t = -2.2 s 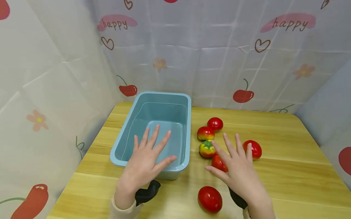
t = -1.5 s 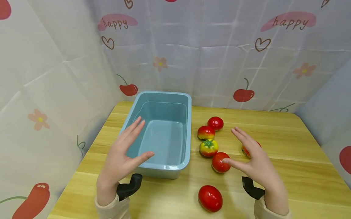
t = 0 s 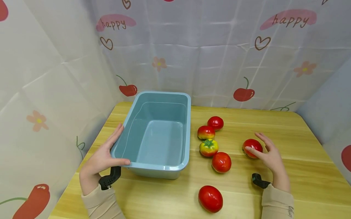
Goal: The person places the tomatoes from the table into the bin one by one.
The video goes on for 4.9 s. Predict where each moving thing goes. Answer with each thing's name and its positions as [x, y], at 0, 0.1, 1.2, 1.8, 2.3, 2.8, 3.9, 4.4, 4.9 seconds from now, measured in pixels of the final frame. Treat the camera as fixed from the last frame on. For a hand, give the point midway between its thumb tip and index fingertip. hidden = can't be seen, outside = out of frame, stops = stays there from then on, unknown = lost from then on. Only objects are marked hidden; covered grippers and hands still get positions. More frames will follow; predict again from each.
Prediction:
red toy tomato: [252, 148] [252, 148] [252, 144] [250, 136] [244, 132] [224, 134] [185, 146] [176, 150] [169, 161]
right hand: [254, 140] [254, 141] [254, 140] [253, 134] [246, 130] [228, 133] [191, 150] [181, 153] [184, 153]

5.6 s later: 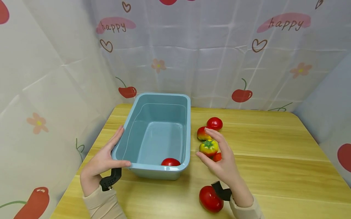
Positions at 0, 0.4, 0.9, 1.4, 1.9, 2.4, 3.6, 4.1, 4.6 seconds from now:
red and yellow toy tomato: [218, 158] [218, 158] [218, 158] [218, 158] [218, 158] [218, 158] [222, 159] [221, 152] [221, 147]
right hand: [203, 143] [215, 139] [226, 137] [226, 143] [223, 151] [222, 156] [222, 156] [223, 149] [224, 144]

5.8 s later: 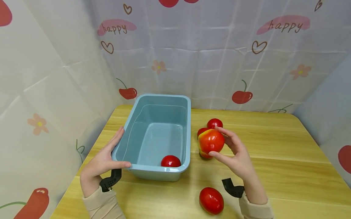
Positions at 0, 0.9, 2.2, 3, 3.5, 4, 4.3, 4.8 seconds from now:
red and yellow toy tomato: [211, 142] [192, 145] [143, 161] stops
right hand: [215, 141] [196, 143] [199, 140] [215, 170] [215, 189] [212, 199] [212, 199] [212, 194]

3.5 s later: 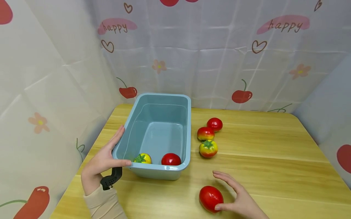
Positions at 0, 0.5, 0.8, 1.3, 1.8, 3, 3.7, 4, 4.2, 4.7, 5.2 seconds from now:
red toy tomato: [211, 199] [211, 199] [211, 198] [211, 195] [209, 186] [203, 156] [191, 140] [184, 138] [179, 137] [156, 126] [156, 126]
right hand: [215, 188] [211, 197] [211, 198] [211, 193] [210, 185] [206, 154] [193, 139] [187, 135] [181, 135] [187, 136] [202, 132]

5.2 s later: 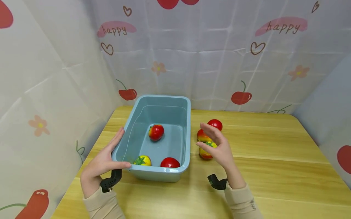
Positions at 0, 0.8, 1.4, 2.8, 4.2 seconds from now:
yellow and red toy tomato: [207, 151] [207, 151] [209, 149] [214, 133] [185, 127]
right hand: [202, 134] [209, 137] [206, 144] [210, 130] [183, 124]

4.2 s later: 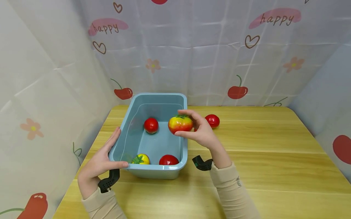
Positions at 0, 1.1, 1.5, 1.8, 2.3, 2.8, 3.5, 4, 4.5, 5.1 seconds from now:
yellow and red toy tomato: [180, 125] [163, 122] stops
red and yellow toy tomato: [199, 130] [199, 130] [199, 130] [199, 130] [199, 130] [200, 128] [197, 129] [197, 127] [198, 125] [201, 121]
right hand: [179, 122] [187, 119] [195, 120] [197, 122] [199, 122] [201, 123] [199, 128] [200, 126] [201, 124] [207, 119]

